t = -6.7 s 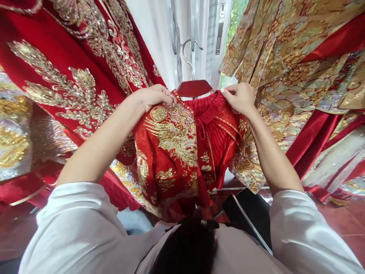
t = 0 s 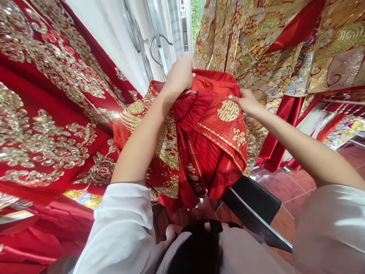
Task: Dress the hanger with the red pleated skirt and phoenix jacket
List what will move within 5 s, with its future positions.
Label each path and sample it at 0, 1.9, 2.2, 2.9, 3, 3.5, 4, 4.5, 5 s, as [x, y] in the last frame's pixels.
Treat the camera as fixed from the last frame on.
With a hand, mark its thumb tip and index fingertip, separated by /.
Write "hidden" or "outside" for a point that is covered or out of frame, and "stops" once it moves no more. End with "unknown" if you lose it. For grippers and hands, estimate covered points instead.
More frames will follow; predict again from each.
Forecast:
red jacket with gold phoenix embroidery: [160, 141] [171, 142] [176, 144] [180, 139] [182, 140] [184, 138] [185, 139] [185, 136] [183, 134]
right hand: [236, 90]/[236, 94] [203, 169]/[202, 169] [213, 136]/[212, 132] [191, 74]/[198, 89] [194, 84]/[197, 93] [203, 84]/[207, 97] [219, 106]/[215, 92] [203, 160]/[201, 150] unknown

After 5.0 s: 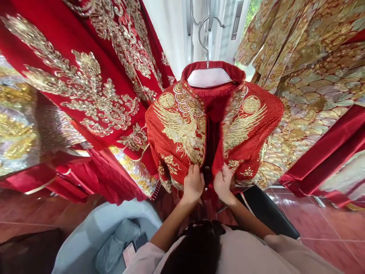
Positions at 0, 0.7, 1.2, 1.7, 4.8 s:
left hand: [198, 174]/[201, 172] [197, 156]/[193, 148] [182, 179]/[182, 179] [195, 185]/[194, 186] [200, 188]/[198, 189]

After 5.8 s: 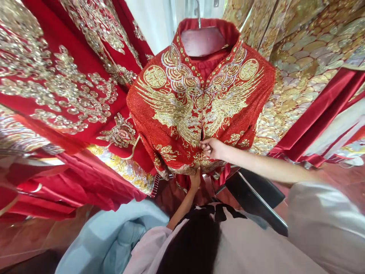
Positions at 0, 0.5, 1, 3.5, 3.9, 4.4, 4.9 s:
red jacket with gold phoenix embroidery: [200, 107] [212, 108] [225, 98] [293, 214] [281, 217] [279, 200] [279, 200]
red pleated skirt: [204, 67] [204, 67] [204, 67] [204, 67] [200, 119] [204, 123] [213, 128]
left hand: [200, 167]/[198, 166] [209, 165]/[203, 161] unknown
right hand: [202, 142]/[202, 141] [210, 83]/[211, 84] [206, 139]/[208, 144] [235, 188]/[232, 192] [229, 190]/[229, 189] [217, 165]/[218, 164] [207, 108]/[199, 90]

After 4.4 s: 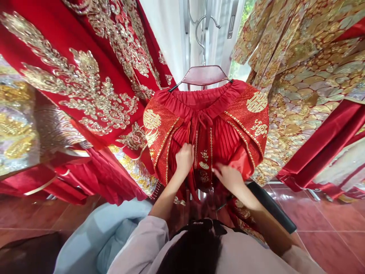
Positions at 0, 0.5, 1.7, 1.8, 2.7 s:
red pleated skirt: [204, 137] [208, 143] [208, 139] [208, 137] [203, 143]
left hand: [192, 143]/[190, 146] [204, 137]/[201, 125] [189, 142]/[194, 145] [187, 143]/[193, 145] [138, 94]/[143, 96]
right hand: [215, 178]/[217, 177] [208, 125]/[203, 108] [199, 158]/[197, 163] [201, 164]/[199, 169] [262, 66]/[261, 91]

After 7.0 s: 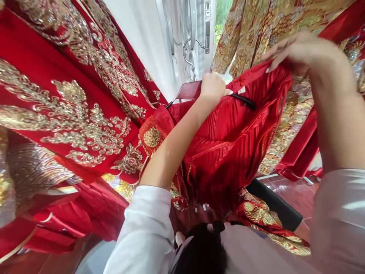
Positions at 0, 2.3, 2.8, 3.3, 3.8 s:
red pleated skirt: [220, 148] [212, 150] [211, 149] [203, 154] [201, 152]
left hand: [230, 91]/[219, 90] [170, 106]/[168, 108] [167, 117]/[165, 103] [157, 105]/[155, 119] [164, 95]/[149, 105]

